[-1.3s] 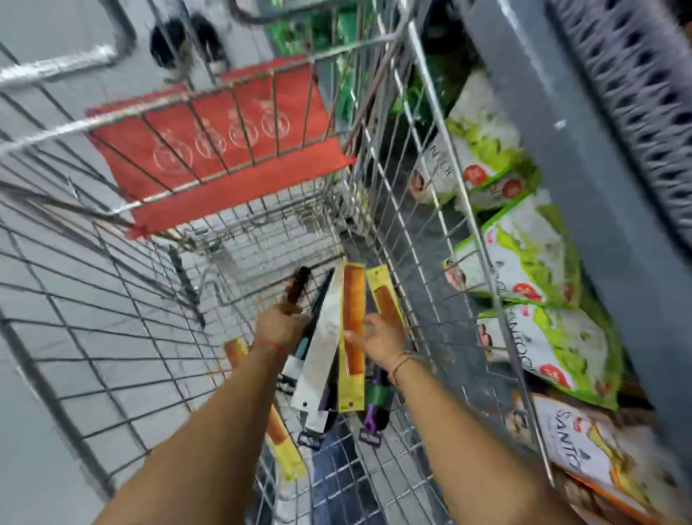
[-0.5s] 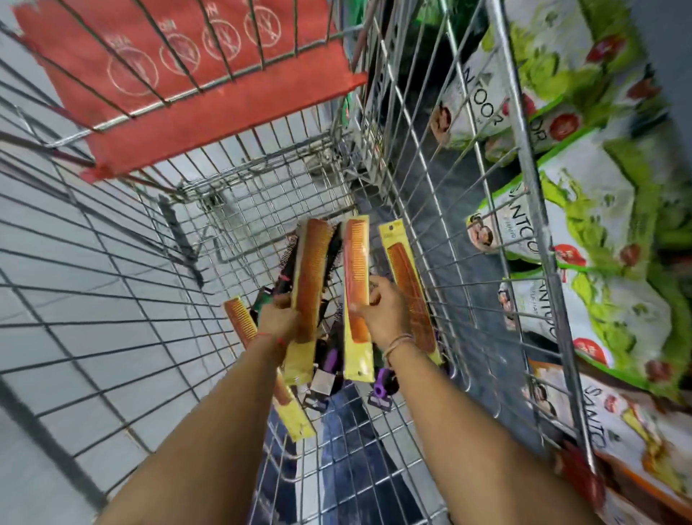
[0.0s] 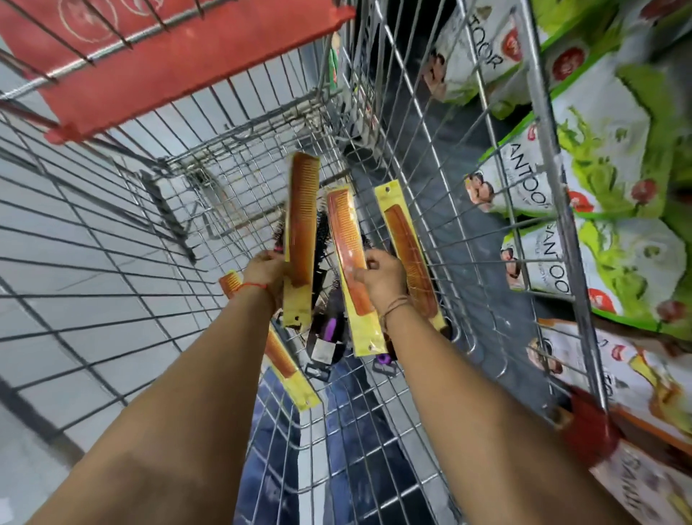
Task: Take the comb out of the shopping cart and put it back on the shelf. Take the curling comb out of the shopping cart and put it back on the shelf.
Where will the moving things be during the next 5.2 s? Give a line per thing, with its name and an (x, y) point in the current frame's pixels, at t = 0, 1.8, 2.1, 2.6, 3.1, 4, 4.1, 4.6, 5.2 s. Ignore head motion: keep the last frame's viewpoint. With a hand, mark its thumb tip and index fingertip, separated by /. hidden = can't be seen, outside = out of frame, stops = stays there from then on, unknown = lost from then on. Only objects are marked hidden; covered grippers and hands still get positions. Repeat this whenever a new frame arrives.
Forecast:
orange comb in yellow packet: (301, 236) hidden outside hidden hidden hidden hidden hidden hidden
round brush with light blue handle: (321, 244) (321, 244) (321, 244) (321, 244) (321, 244) (312, 243) (310, 245) (312, 250) (316, 175)
round brush with purple handle: (331, 308) (331, 308) (331, 308) (331, 308) (331, 308) (334, 256) (328, 254) (329, 251) (370, 243)

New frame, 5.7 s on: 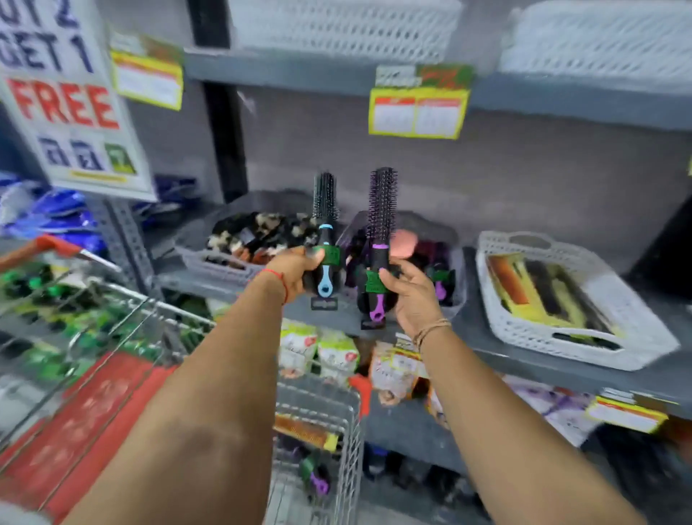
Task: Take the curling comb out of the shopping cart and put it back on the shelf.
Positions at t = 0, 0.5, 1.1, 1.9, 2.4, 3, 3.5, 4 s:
round brush with light blue handle: (325, 236) (364, 243) stops
round brush with purple handle: (379, 247) (436, 256) hidden hidden hidden hidden hidden (401, 274)
round brush with pink handle: outside outside outside outside (218, 517) (210, 509) (206, 491) (216, 344)
round brush with purple handle: (306, 465) (306, 465) (306, 465) (306, 465) (289, 448) (239, 456) (246, 442) (254, 332)
left hand: (322, 260)/(329, 259) (365, 238)/(356, 230) (336, 222)/(326, 211) (190, 505)/outside (236, 512)/outside (213, 514)/(206, 523) (227, 498)/(211, 501) (215, 388)/(224, 364)
right hand: (376, 280)/(379, 264) (439, 258)/(437, 250) (391, 234)/(417, 221) (236, 460)/(247, 440) (299, 476)/(290, 458) (253, 464)/(255, 454) (261, 474)/(255, 457) (257, 366)/(266, 346)

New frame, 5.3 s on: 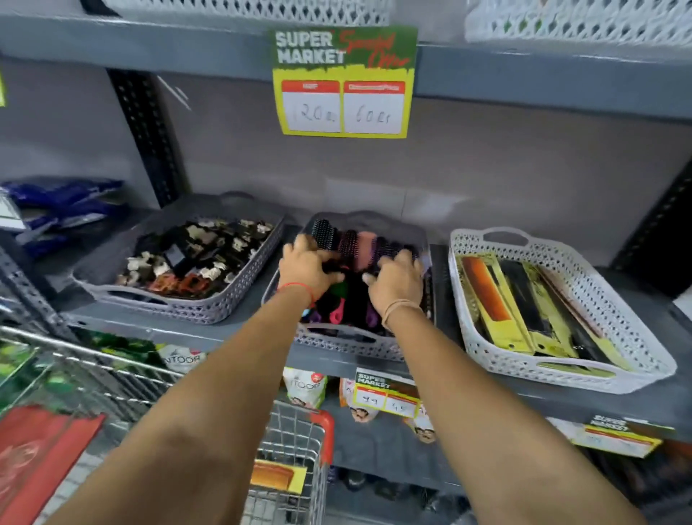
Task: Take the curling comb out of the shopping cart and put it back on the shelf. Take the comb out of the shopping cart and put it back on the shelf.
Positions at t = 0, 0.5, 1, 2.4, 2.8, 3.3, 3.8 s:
orange comb in yellow packet: outside outside outside (137, 440) (350, 300) (550, 290) (520, 301)
orange comb in yellow packet: (272, 475) (272, 475) (272, 475) (229, 408) (437, 275) (584, 276) (527, 299)
round brush with purple handle: (378, 279) hidden hidden hidden hidden (412, 289) (412, 289)
right hand: (368, 272)/(381, 266) (110, 422)/(144, 440) (246, 511)/(247, 475) (208, 447)/(217, 457) (433, 318)/(436, 340) (622, 285)/(630, 285) (565, 320)/(571, 298)

